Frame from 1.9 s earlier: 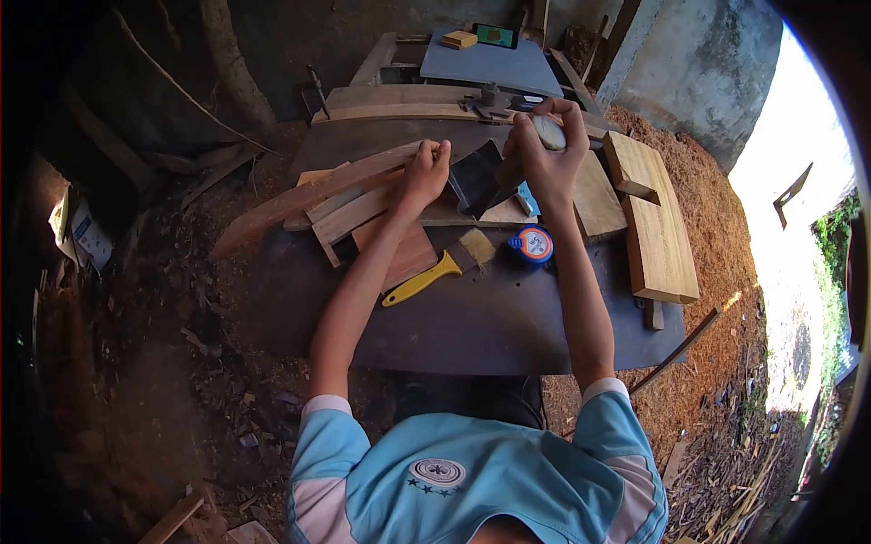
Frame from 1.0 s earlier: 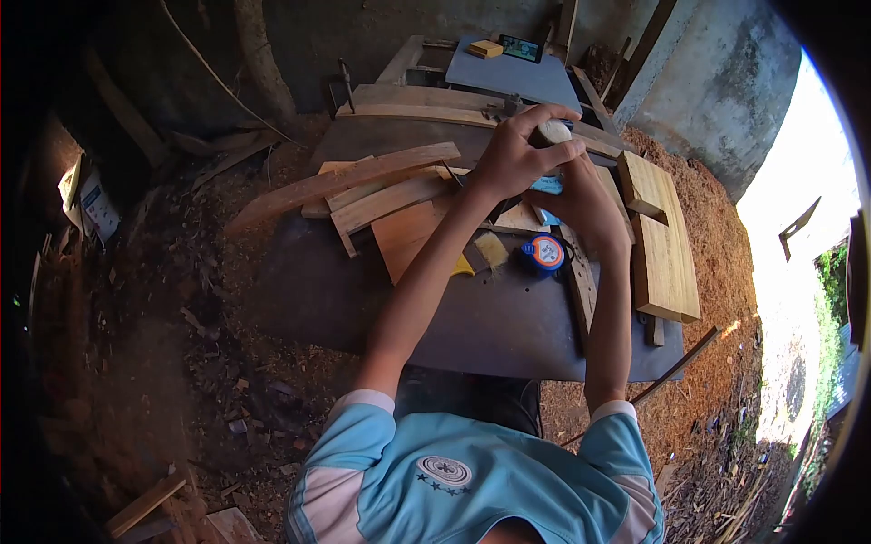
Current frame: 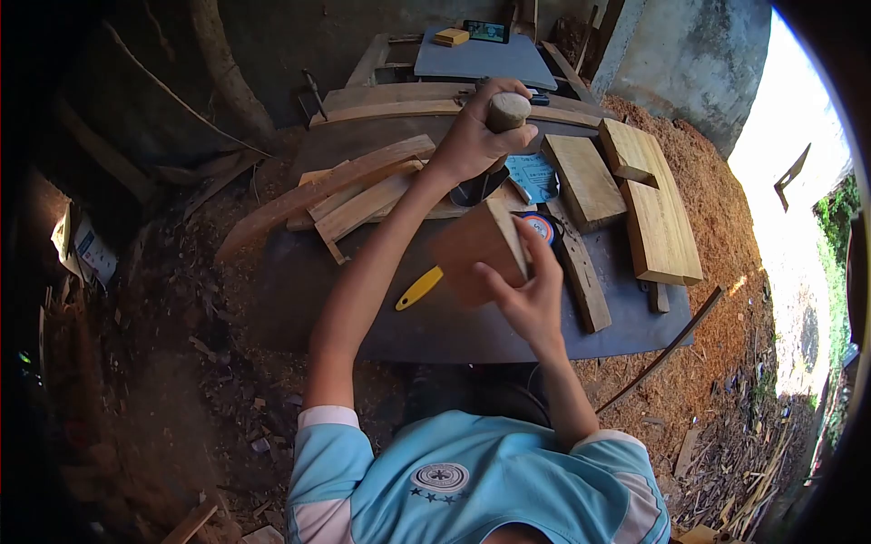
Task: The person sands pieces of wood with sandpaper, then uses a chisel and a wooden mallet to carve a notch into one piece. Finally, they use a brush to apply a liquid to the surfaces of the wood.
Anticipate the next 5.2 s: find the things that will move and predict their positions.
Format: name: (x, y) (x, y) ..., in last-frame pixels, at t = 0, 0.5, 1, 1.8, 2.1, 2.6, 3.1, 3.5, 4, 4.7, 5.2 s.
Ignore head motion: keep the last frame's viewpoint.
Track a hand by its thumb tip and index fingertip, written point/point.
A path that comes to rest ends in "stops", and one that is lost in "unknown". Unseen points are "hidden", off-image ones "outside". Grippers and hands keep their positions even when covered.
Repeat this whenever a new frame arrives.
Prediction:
chisel with round wooden handle: (502, 125) (510, 129) (509, 130) (517, 131) (536, 142) (524, 136) (546, 164) (636, 165) (599, 167) (548, 162) (560, 172)
reddish wooden block: (479, 253) (616, 35) hidden hidden (597, 106) (620, 192) (634, 208) stops
dark brownish sandpaper sheet: (476, 188) (476, 188) (476, 188) (476, 188) (476, 188) (476, 188) (484, 167) (467, 228) (477, 261) (501, 269) (504, 268)
left hand: (535, 133)/(527, 99) (544, 139)/(531, 130) (543, 146)/(531, 137) (549, 151)/(537, 138) (559, 165)/(550, 144) (563, 160)/(547, 142) (473, 202)/(468, 175) (454, 233)/(434, 216) (474, 267)/(495, 245) (494, 262)/(497, 256) (498, 260)/(495, 254)
right hand: (482, 268)/(512, 221) outside outside unknown

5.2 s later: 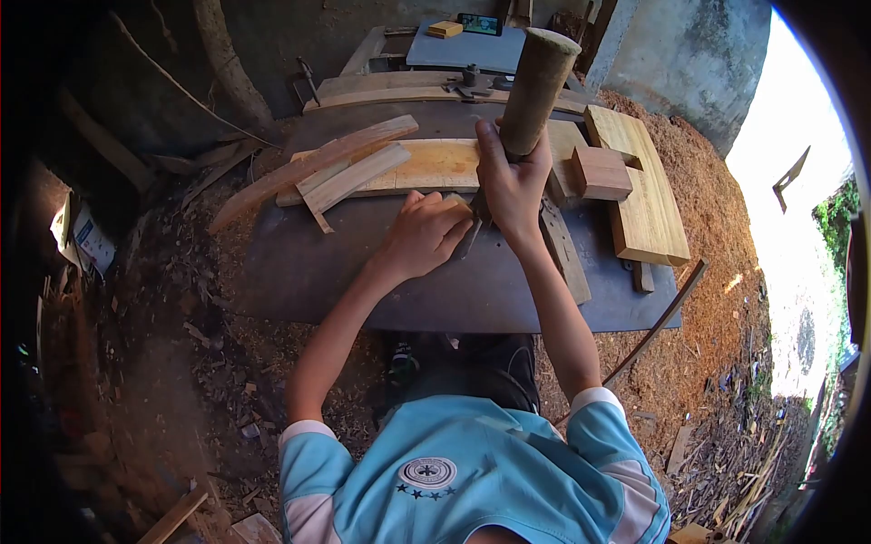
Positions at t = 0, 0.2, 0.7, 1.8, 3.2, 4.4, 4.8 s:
chisel with round wooden handle: (521, 132) (522, 137) (486, 127) (545, 141) (530, 121) (539, 157) (538, 164)
dark brownish sandpaper sheet: (472, 228) (472, 226) (466, 213) (477, 200) (473, 201) (481, 222) (471, 219)
left hand: (469, 224)/(467, 219) (471, 224)/(469, 219) (470, 233)/(471, 224) (470, 230)/(467, 224) (472, 235)/(467, 231) (471, 252)/(473, 244) (465, 253)/(467, 245)
right hand: (481, 126)/(499, 123) (481, 133)/(501, 128) (447, 128)/(473, 125) (499, 135)/(513, 142) (487, 131)/(498, 128) (500, 167)/(509, 161) (491, 178)/(504, 162)

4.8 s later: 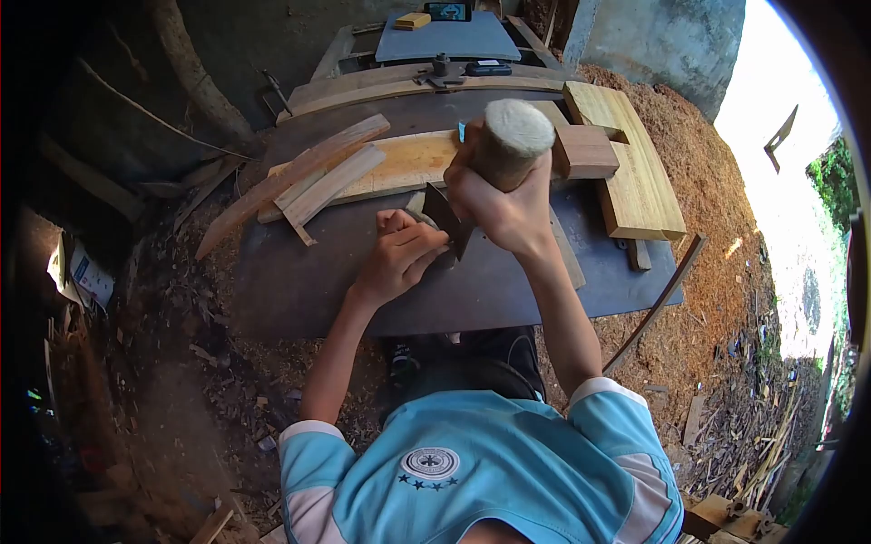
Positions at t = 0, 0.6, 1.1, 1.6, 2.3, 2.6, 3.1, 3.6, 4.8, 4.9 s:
chisel with round wooden handle: (505, 156) (486, 180) (511, 170) (484, 195) (501, 180) (486, 184) (475, 191) (493, 217) (564, 216) (593, 218)
dark brownish sandpaper sheet: (446, 219) (441, 226) (444, 233) (436, 240) (446, 228) (437, 233) (419, 246) (414, 273) (357, 235) (346, 234)
left hand: (446, 254)/(447, 245) (446, 255)/(446, 247) (442, 270)/(441, 262) (441, 267)/(442, 256) (445, 257)/(444, 247) (438, 262)/(438, 254) (417, 276)/(419, 268) (414, 301)/(420, 297) (363, 221)/(343, 196) (448, 269)/(437, 218)
right hand: (456, 177)/(468, 158) (441, 194)/(452, 185) (470, 176)/(484, 150) (461, 211)/(474, 178) (466, 190)/(478, 164) (458, 200)/(468, 173) (438, 209)/(449, 174) (452, 230)/(465, 197) (565, 193)/(589, 169) (612, 202)/(643, 175)

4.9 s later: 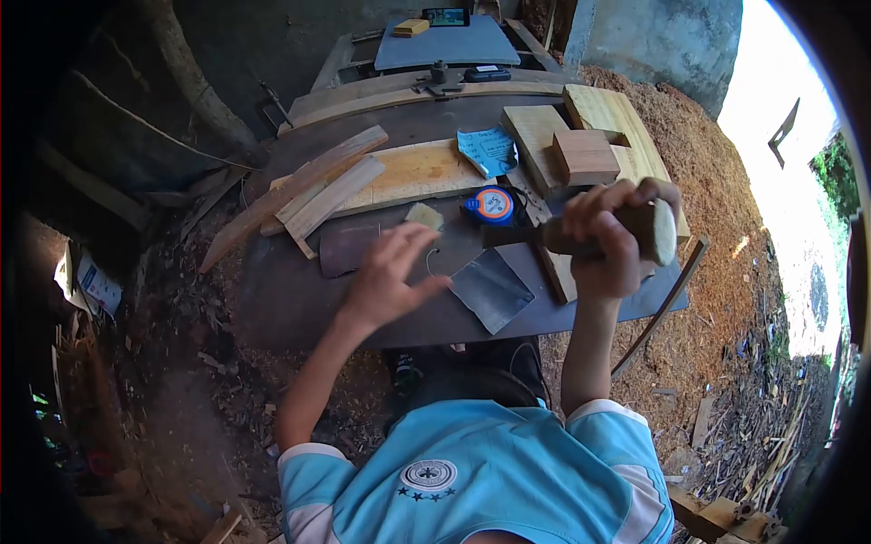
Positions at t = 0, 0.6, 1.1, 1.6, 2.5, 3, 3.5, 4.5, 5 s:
chisel with round wooden handle: (585, 234) (618, 223) (575, 116) (408, 163) stops
dark brownish sandpaper sheet: (346, 249) (346, 249) (346, 249) (349, 258) (630, 231) (568, 269) (499, 251) (388, 147) (387, 167)
dark grey sandpaper piece: (491, 290) (409, 180) (348, 98) (355, 110) stops
L-shaped wooden piece: (333, 197) (333, 197) (333, 197) (333, 197) (333, 197) (333, 197) (330, 210) (353, 148) (334, 162)
yellow-handled paintbrush: (419, 224) (419, 224) (419, 224) (419, 224) (419, 224) (377, 268) (303, 284) stops
left hand: (446, 283)/(433, 232) (387, 159)/(389, 182) (407, 221)/(399, 196) (365, 264)/(327, 229) (563, 182)/(554, 136) (387, 281)/(381, 254) (306, 236)/(295, 244) (367, 152)/(368, 153) (346, 177)/(345, 172)
right hand: (604, 217)/(637, 188) (659, 213)/(673, 201) (609, 75)/(612, 77) (422, 181)/(398, 177) (624, 247)/(626, 227) (563, 285)/(563, 241) (512, 283)/(491, 227) (390, 175)/(382, 122) (392, 196)/(377, 147)

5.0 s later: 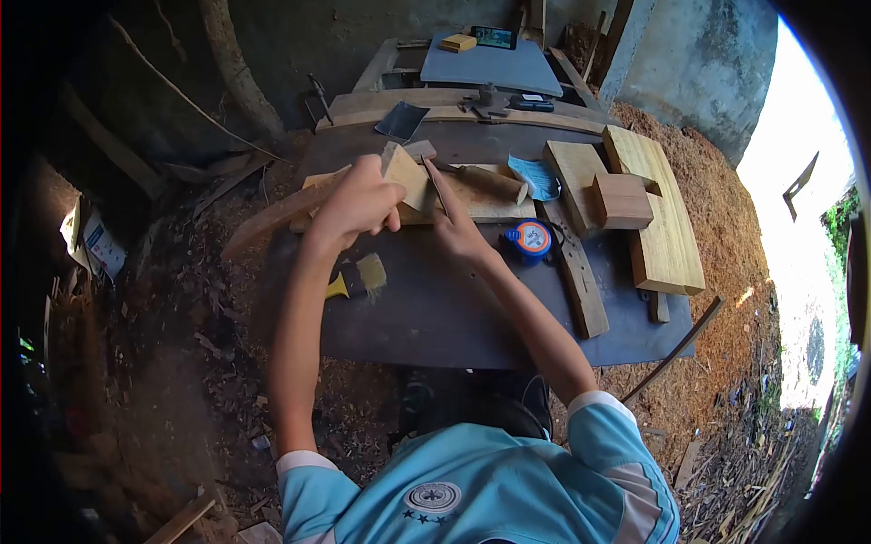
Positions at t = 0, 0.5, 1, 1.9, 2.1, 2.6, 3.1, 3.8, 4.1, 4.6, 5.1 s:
chisel with round wooden handle: (483, 180) (483, 180) (483, 180) (483, 180) (488, 190) (503, 227) (499, 234) (482, 235) (487, 187) hidden hidden
dark brownish sandpaper sheet: (435, 185) (489, 150) (514, 124) (676, 211) (600, 293) (554, 305) (528, 318) (617, 297) (626, 290) (563, 140) (506, 171)
L-shaped wooden piece: (406, 177) (458, 166) (528, 166) (669, 255) (622, 314) (577, 328) (558, 338) (632, 322) (643, 316) (525, 154) (461, 170)
long reddish wooden strip: (302, 203) (302, 203) (338, 141) (364, 141) stops
flat yellowish wooden plank: (415, 208) (415, 208) (415, 208) (418, 201) (416, 199) (424, 231) (427, 243) (434, 241) stops
blue and orange tape measure: (531, 239) (531, 239) (531, 239) (531, 239) (531, 239) (531, 239) (557, 277) (613, 272) stops
left hand: (404, 191)/(402, 185) (456, 120)/(450, 134) (372, 163)/(367, 131) (451, 200)/(438, 161) (459, 193)/(438, 161) (464, 219)/(450, 190) (465, 231)/(452, 204) (487, 221)/(471, 204) (475, 180)/(439, 182) (540, 132)/(542, 106) (427, 106)/(429, 82)
right hand: (437, 215)/(430, 163) (494, 130)/(473, 145) (506, 129)/(534, 117) (711, 198)/(685, 177) (594, 259)/(566, 261) (565, 284)/(539, 293) (561, 289)/(591, 267) (627, 276)/(616, 269) (649, 255)/(627, 245) (570, 125)/(568, 133) (490, 189)/(496, 177)

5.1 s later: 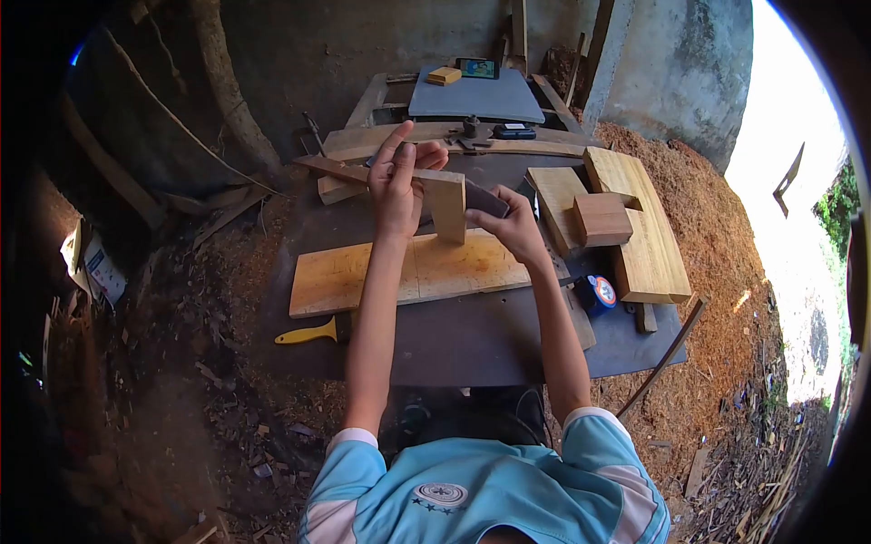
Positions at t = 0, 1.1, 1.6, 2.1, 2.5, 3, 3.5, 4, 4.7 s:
dark brownish sandpaper sheet: (485, 200) (458, 220) (450, 225) (461, 224) (458, 233) (500, 215) (517, 151) (496, 194) (475, 168)
L-shaped wooden piece: (444, 201) (439, 216) (439, 220) (444, 220) (438, 230) (482, 194) (501, 198) (478, 175) (468, 165)
left hand: (408, 144)/(409, 122) (376, 159)/(392, 159) (367, 169)/(386, 163) (366, 179)/(386, 171) (363, 178)/(381, 176) (477, 157)/(482, 154) (503, 194)/(496, 210) (496, 185)/(487, 195) (494, 188)/(484, 175)
right hand: (471, 217)/(477, 206) (462, 252)/(455, 196) (457, 257)/(449, 203) (461, 261)/(464, 200) (465, 265)/(461, 212) (490, 229)/(483, 204) (535, 157)/(518, 132) (487, 194)/(492, 163) (460, 171)/(481, 168)

